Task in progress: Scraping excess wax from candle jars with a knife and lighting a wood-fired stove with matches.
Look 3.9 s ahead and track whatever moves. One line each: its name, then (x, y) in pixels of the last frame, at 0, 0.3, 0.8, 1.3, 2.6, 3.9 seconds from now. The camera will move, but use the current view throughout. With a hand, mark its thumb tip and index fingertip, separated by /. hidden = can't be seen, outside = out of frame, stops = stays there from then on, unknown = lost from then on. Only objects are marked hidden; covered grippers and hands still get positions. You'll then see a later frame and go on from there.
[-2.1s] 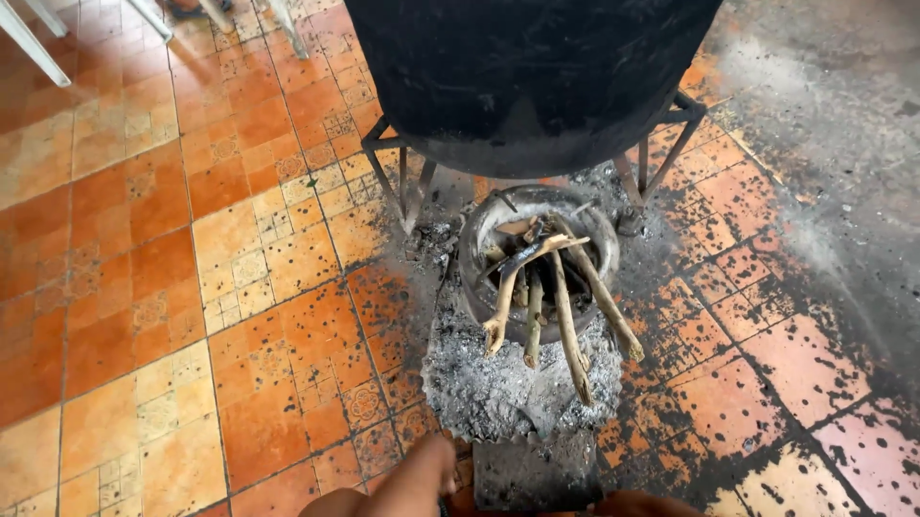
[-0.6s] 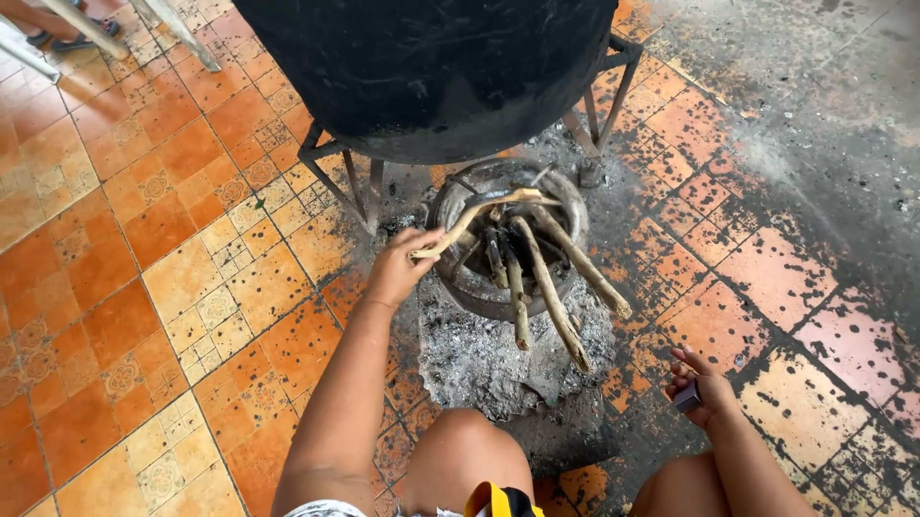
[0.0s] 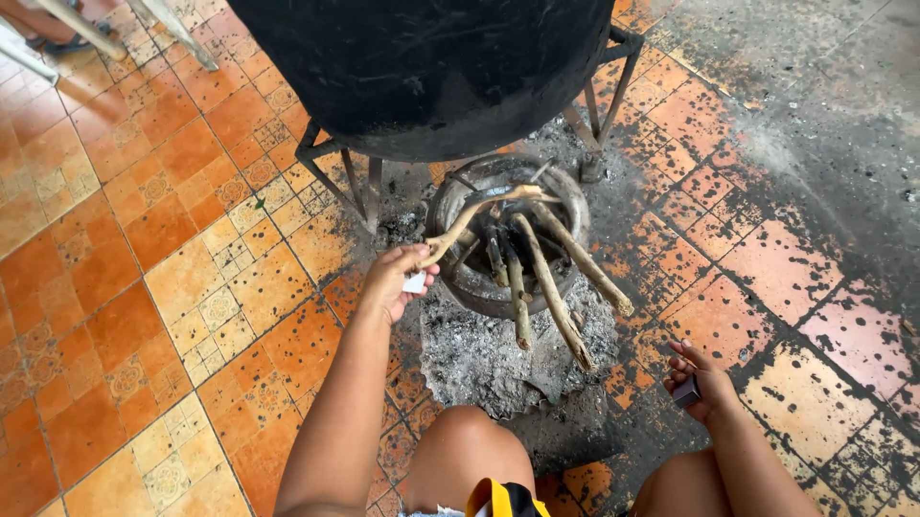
crooked pale wooden stick: (474, 208) (454, 203) (459, 201) (481, 201) (482, 217) (482, 217)
yellow matchbox: (684, 392) (686, 388) (689, 391) (683, 369) (689, 297) (656, 305)
white piece of wax: (414, 281) (419, 278) (417, 275) (414, 271) (405, 298) (587, 306)
left hand: (423, 251)/(423, 247) (429, 260)/(422, 238) (425, 248)/(425, 232) (428, 233)/(432, 241) (418, 264)/(402, 232) (616, 328)/(620, 292)
right hand: (681, 340)/(671, 343) (682, 339)/(672, 342) (686, 339)/(675, 342) (694, 338)/(679, 341) (706, 289)/(695, 252) (663, 294)/(669, 286)

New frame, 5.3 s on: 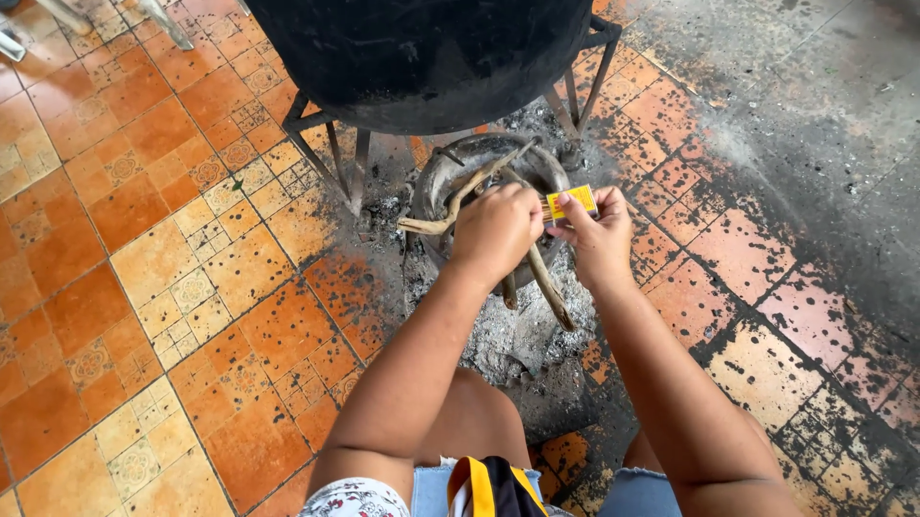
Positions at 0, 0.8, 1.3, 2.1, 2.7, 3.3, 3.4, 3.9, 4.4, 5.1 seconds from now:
yellow matchbox: (571, 204) (567, 210) (553, 215) (550, 235) (562, 235) (567, 267) (569, 262) (564, 286) (559, 273) (569, 261)
white piece of wax: hidden (473, 187) (494, 194) (536, 207) (505, 207) (542, 236) (544, 239) (533, 233) (528, 219) (582, 223)
wooden matchstick: hidden (496, 159) (460, 153) (509, 173) (472, 168) (531, 176) (543, 174) (542, 175) (519, 155) (553, 180)
left hand: (537, 218)/(531, 223) (491, 176)/(493, 177) (475, 168)/(478, 173) (516, 183)/(514, 187) (487, 182)/(489, 187) (535, 189)/(539, 195) (543, 191)/(543, 197) (545, 192)/(541, 200) (531, 175)/(528, 182) (561, 202)/(556, 199)
right hand: (564, 192)/(587, 207) (561, 207)/(581, 196) (560, 218)/(545, 197) (543, 247)/(540, 205) (563, 262)/(550, 216) (593, 287)/(548, 244) (592, 281)/(553, 237) (574, 317)/(553, 258) (569, 287)/(558, 259) (599, 227)/(568, 214)

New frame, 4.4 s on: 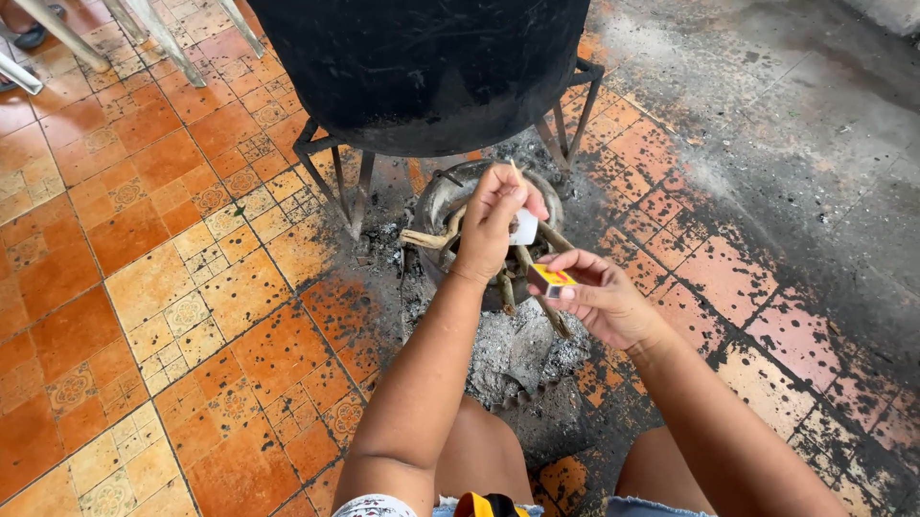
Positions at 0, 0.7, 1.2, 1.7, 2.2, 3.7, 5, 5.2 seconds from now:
yellow matchbox: (552, 280) (561, 269) (573, 248) (573, 244) (578, 247) (553, 245) stops
white piece of wax: (523, 227) (573, 234) (596, 217) (592, 212) (574, 212) (542, 216) stops
wooden matchstick: (515, 169) (545, 191) (542, 233) (506, 216) (521, 212) (513, 235) stops
left hand: (525, 187)/(523, 194) (553, 211)/(549, 209) (535, 235)/(539, 222) (500, 221)/(505, 213) (510, 222)/(503, 216) (504, 242)/(500, 240) (511, 245)/(507, 243) (511, 245)/(507, 243)
right hand: (562, 292)/(551, 268) (589, 236)/(560, 227) (625, 216)/(589, 216) (615, 209)/(588, 204) (580, 220)/(578, 200) (531, 231)/(543, 209) stops

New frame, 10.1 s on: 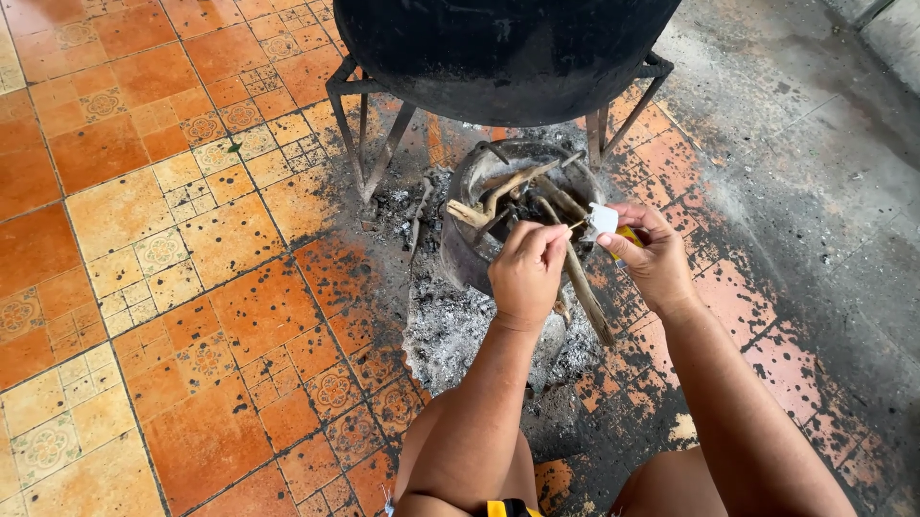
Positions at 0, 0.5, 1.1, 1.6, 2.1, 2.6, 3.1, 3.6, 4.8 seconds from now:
yellow matchbox: (624, 240) (628, 239) (640, 229) stops
right hand: (591, 236)/(607, 208) (585, 236)/(605, 209) (600, 238)/(627, 204) (604, 233)/(621, 196) stops

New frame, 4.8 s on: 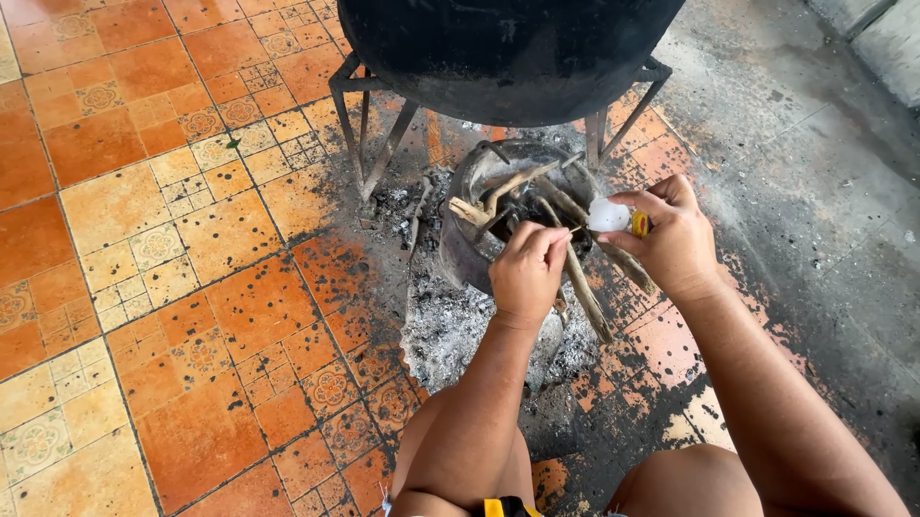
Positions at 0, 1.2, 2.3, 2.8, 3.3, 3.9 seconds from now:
yellow matchbox: (640, 224) (697, 291) (686, 308) (738, 294) (715, 291) (712, 288)
white piece of wax: (609, 215) (717, 255) (701, 289) (612, 238) (610, 235) (610, 243)
wooden matchstick: (575, 230) (541, 204) hidden hidden hidden hidden
left hand: (569, 236)/(566, 234) (532, 209)/(526, 209) (724, 301)/(711, 276) (627, 238)/(606, 216) (622, 236)/(594, 206) (637, 226)/(594, 212)
right hand: (605, 236)/(617, 200) (737, 265)/(708, 253) (672, 300)/(676, 287) (782, 280)/(730, 273) (732, 304)/(720, 265) (722, 291)/(723, 279)

